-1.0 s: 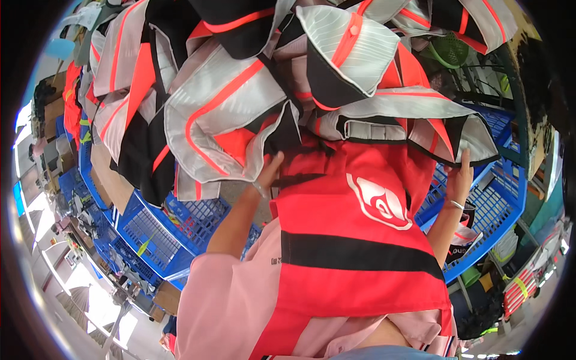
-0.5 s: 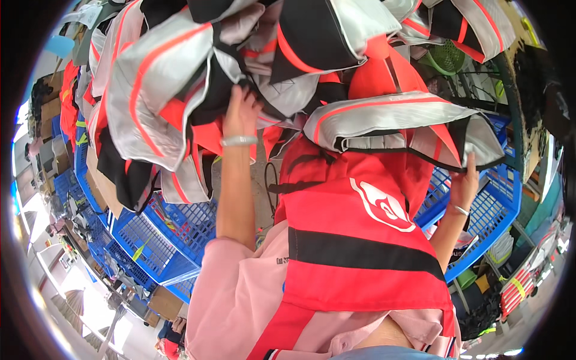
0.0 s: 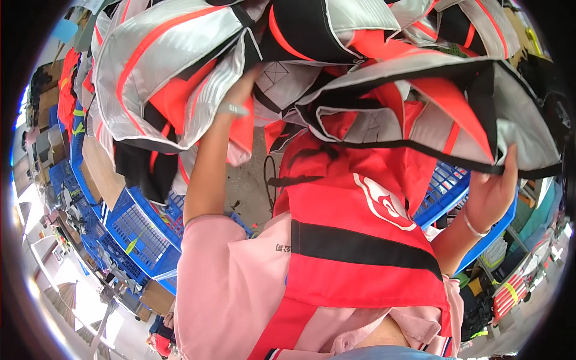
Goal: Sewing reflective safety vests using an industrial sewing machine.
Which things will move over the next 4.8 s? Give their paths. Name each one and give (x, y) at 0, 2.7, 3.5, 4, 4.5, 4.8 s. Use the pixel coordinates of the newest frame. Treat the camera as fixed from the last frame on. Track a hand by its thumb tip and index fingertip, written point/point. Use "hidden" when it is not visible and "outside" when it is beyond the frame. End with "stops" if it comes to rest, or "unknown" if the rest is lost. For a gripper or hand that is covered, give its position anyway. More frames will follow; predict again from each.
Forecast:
grey, black and neon-red vest: (428, 112) (493, 94) (506, 147) (500, 149) (491, 141) (514, 130)
bunch of joined grey and red vests: (193, 81) outside outside stops
right hand: (508, 161)/(503, 139) (470, 175)/(458, 172) (521, 197)/(523, 189) (518, 144)/(521, 150) (525, 131)/(525, 135) (538, 155)/(539, 150)

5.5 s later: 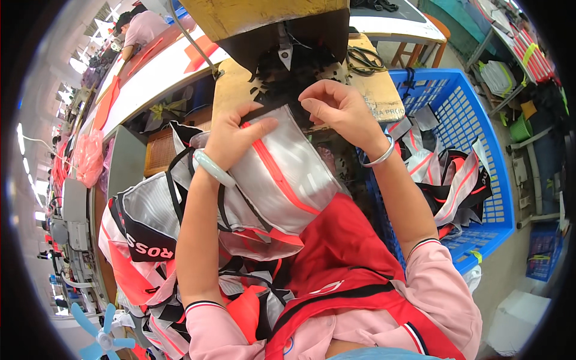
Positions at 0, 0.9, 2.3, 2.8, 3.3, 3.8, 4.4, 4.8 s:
grey, black and neon-red vest: (265, 184) (276, 166) (300, 172) (295, 185) (292, 161) (286, 147) (294, 161) (315, 180)
left hand: (275, 126)/(271, 118) (278, 90)/(275, 86) (285, 154)/(287, 145) (302, 152)/(298, 138) (287, 106)/(283, 101) (278, 81)/(275, 82) (290, 109)/(292, 104) (300, 170)/(296, 156)
right hand: (305, 104)/(301, 103) (295, 75)/(294, 77) (365, 113)/(370, 101) (317, 140)/(320, 131) (315, 94)/(318, 87) (300, 76)/(298, 78) (320, 104)/(315, 89) (345, 149)/(339, 148)

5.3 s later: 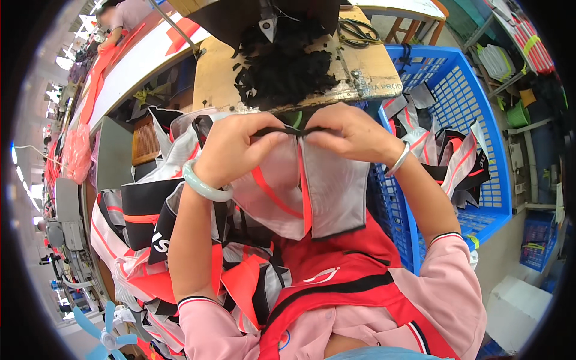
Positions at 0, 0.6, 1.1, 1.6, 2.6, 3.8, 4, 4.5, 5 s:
grey, black and neon-red vest: (301, 184) (288, 129) (285, 116) (302, 172) (294, 120) (293, 159) (310, 184) (332, 170) (336, 201)
grey, black and neon-red vest: hidden hidden hidden (167, 191) (167, 191) (167, 191) (174, 185) (206, 189) (196, 198)
left hand: (278, 137)/(278, 130) (255, 56)/(255, 62) (244, 47)/(249, 51) (271, 141)/(276, 124) (263, 76)/(260, 74) (287, 104)/(289, 98) (299, 126)/(291, 115) (291, 170)/(284, 170) (277, 199)/(275, 155)
right hand: (317, 138)/(309, 124) (295, 49)/(297, 54) (303, 35)/(304, 41) (344, 160)/(338, 155) (290, 69)/(294, 61) (324, 117)/(309, 95) (318, 146)/(309, 131) (345, 148)/(337, 108) (314, 163)/(315, 154)

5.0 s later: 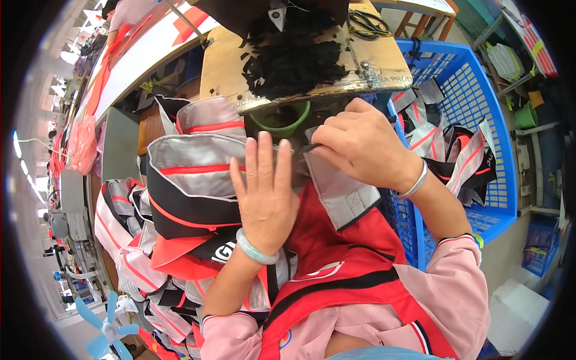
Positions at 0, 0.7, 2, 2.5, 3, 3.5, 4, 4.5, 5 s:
grey, black and neon-red vest: (347, 189) (362, 159) (332, 89) (432, 129) (481, 159) (454, 137) stops
grey, black and neon-red vest: (203, 184) (251, 165) (238, 121) (231, 162) (246, 180) (270, 188) (272, 142) (272, 127) (270, 119)
left hand: (285, 188)/(284, 142) (281, 151)/(286, 146) (247, 47)/(247, 44) (236, 152)/(242, 141) (279, 218)/(269, 203) (257, 161)/(248, 149) (284, 87)/(276, 84) (276, 68)/(273, 66) (268, 49)/(268, 52)
right hand: (324, 151)/(325, 142) (338, 115)/(339, 110) (306, 29)/(310, 35) unknown

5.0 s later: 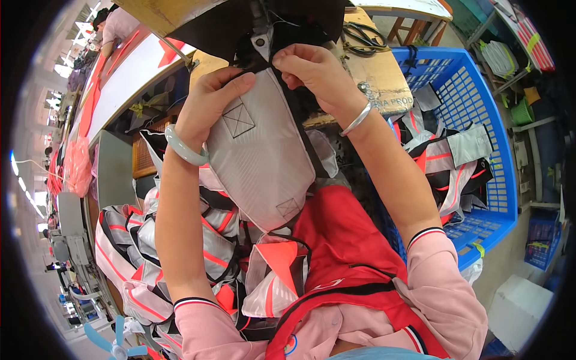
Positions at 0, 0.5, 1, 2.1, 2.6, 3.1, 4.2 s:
grey, black and neon-red vest: (261, 157) (265, 158) (292, 221) (281, 174) (285, 153) (282, 147) (366, 227)
left hand: (253, 79)/(254, 80) (255, 84)/(260, 85) (340, 146)/(336, 141) (249, 100)/(253, 109) (239, 77)/(245, 82) (230, 65)/(237, 70) (361, 194)/(362, 168)
right hand: (276, 60)/(274, 64) (313, 56)/(312, 54) (307, 184)/(304, 168) (303, 90)/(308, 85) (291, 67)/(292, 64) (293, 55)/(298, 54) (380, 185)/(377, 178)

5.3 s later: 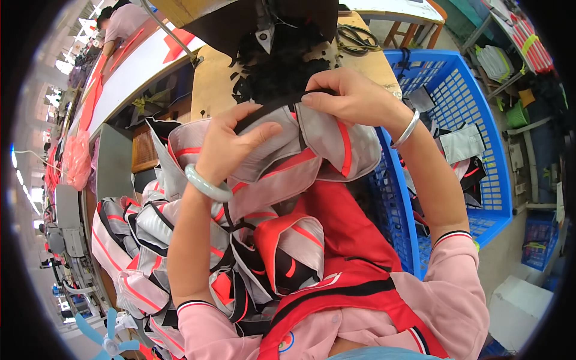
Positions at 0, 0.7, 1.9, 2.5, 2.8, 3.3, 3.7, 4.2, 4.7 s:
grey, black and neon-red vest: (292, 157) (284, 129) (276, 158) (276, 145) (275, 141) (275, 145) (294, 178) (331, 189) (298, 218)
left hand: (271, 123)/(265, 116) (252, 71)/(257, 77) (273, 94)/(269, 93) (261, 72)/(264, 76) (261, 67)/(265, 70) (256, 69)/(262, 73) (308, 122)/(308, 118) (290, 189)/(289, 167) (255, 196)/(248, 189)
right hand: (306, 99)/(309, 101) (286, 58)/(287, 67) (295, 75)/(293, 76) (278, 59)/(279, 64) (278, 54)/(277, 58) (298, 48)/(295, 52) (307, 134)/(306, 105) (370, 156)/(367, 151) (317, 166)/(314, 155)

